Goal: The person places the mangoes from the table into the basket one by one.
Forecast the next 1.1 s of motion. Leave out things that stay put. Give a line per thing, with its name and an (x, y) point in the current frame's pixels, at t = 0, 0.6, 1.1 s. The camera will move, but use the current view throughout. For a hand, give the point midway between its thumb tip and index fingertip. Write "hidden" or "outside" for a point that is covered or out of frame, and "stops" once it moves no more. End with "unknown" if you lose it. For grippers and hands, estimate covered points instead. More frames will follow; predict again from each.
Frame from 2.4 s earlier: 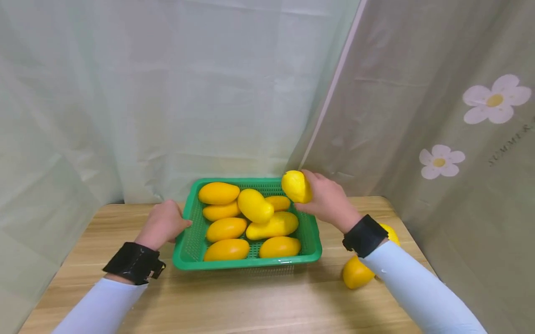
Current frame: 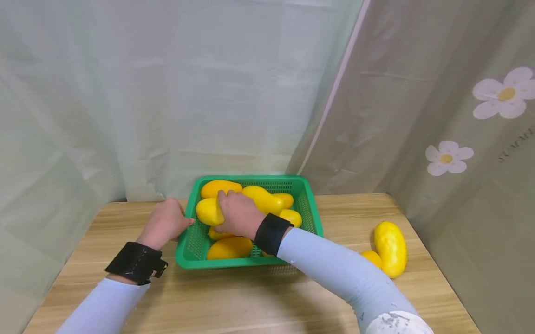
right hand: (208, 213) (222, 203) (252, 192)

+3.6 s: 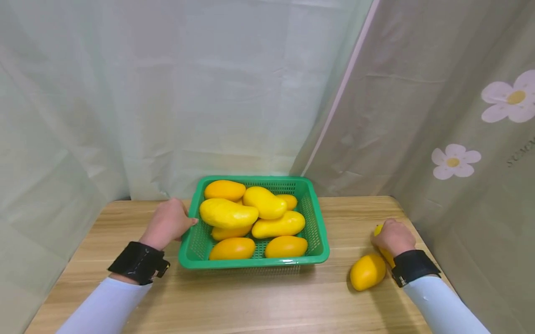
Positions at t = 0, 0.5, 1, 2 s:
long yellow mango: (386, 249) (387, 247) (378, 224) (312, 192)
right hand: (373, 237) (372, 237) (361, 210) (295, 175)

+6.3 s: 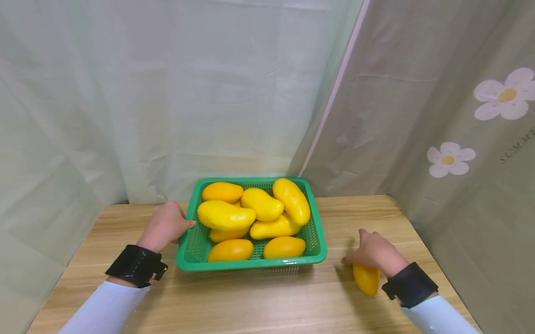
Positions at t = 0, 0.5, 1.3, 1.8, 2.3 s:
small orange-yellow mango: (366, 274) (365, 273) (361, 264) (354, 242) (331, 210)
right hand: (344, 248) (342, 255) (341, 256) (336, 230) (315, 205)

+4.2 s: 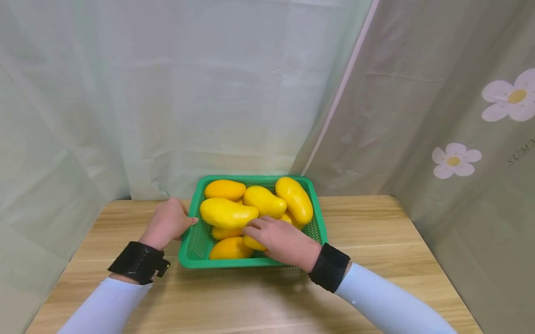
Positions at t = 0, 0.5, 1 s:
right hand: (241, 240) (245, 242) (261, 234)

